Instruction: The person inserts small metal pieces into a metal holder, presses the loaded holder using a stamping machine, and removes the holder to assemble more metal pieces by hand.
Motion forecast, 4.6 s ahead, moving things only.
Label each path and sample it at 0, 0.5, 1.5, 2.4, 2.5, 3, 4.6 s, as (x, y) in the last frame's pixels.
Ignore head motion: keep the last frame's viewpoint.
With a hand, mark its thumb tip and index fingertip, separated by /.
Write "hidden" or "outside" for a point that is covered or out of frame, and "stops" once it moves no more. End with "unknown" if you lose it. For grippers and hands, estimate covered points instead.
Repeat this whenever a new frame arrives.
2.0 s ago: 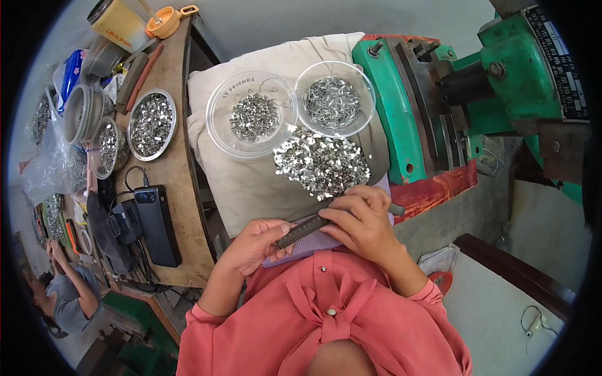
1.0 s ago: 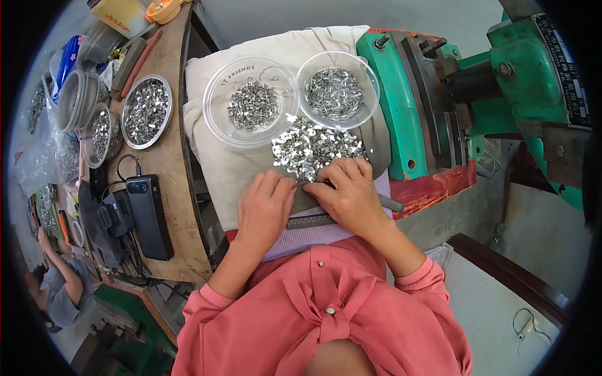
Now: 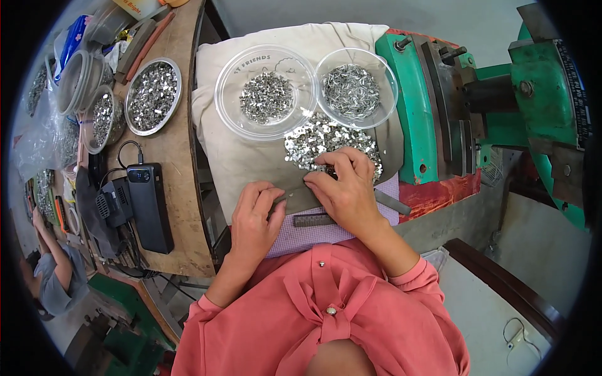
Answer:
dark perforated metal holder bar: (319, 220) (319, 220) (306, 220) (312, 220) stops
left hand: (281, 204)/(279, 194) (287, 200)/(285, 192) (295, 226)/(293, 221) (303, 227)/(301, 218) stops
right hand: (313, 186)/(313, 180) (327, 196)/(328, 190) (314, 213)/(313, 208) (318, 194)/(319, 190) (320, 199)/(322, 195) (328, 206)/(326, 185) (322, 187)/(323, 182)

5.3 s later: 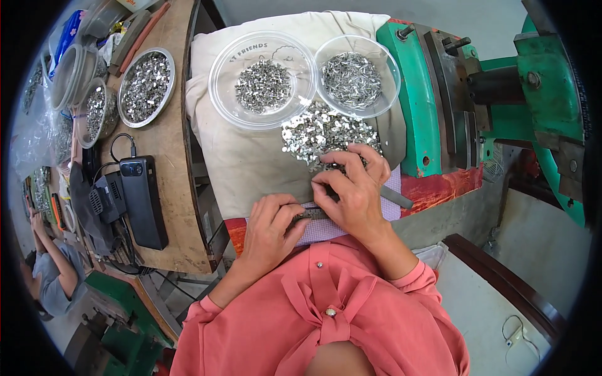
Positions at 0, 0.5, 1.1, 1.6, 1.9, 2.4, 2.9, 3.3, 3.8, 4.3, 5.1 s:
left hand: (302, 223)/(299, 211) (299, 226)/(293, 212) (287, 211)/(285, 199) (283, 215)/(282, 205) (287, 218)/(286, 208) (290, 221)/(288, 212) (305, 224)/(302, 213) (308, 220)/(304, 214) (302, 224)/(296, 209) (303, 222)/(302, 217) (308, 226)/(303, 207)
right hand: (321, 186)/(322, 184) (320, 208)/(318, 202) (319, 185)/(320, 180) (315, 204)/(316, 199) (312, 221)/(313, 216) (319, 182)/(318, 176) (327, 204)/(326, 201) (327, 191)/(327, 185) (326, 183)/(327, 182) (328, 200)/(328, 193) (336, 210)/(336, 207)

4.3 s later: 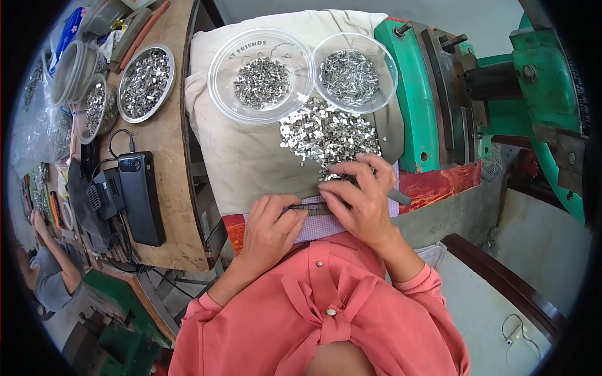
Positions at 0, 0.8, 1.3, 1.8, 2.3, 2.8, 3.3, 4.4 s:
right hand: (327, 196)/(326, 189) (334, 207)/(335, 203) (328, 190)/(329, 186) (322, 183)/(322, 180) (327, 200)/(330, 198) (328, 196)/(329, 191) (312, 178)/(314, 174) (334, 198)/(334, 192)

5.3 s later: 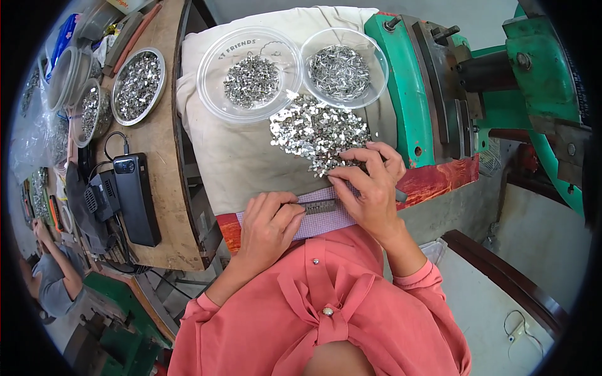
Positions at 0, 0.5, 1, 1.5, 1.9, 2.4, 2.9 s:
right hand: (335, 181)/(335, 175) (324, 181)/(324, 177) (336, 183)/(335, 177) (322, 177)/(322, 172) (319, 185)/(320, 181) (329, 214)/(330, 209) (318, 177)/(317, 173)

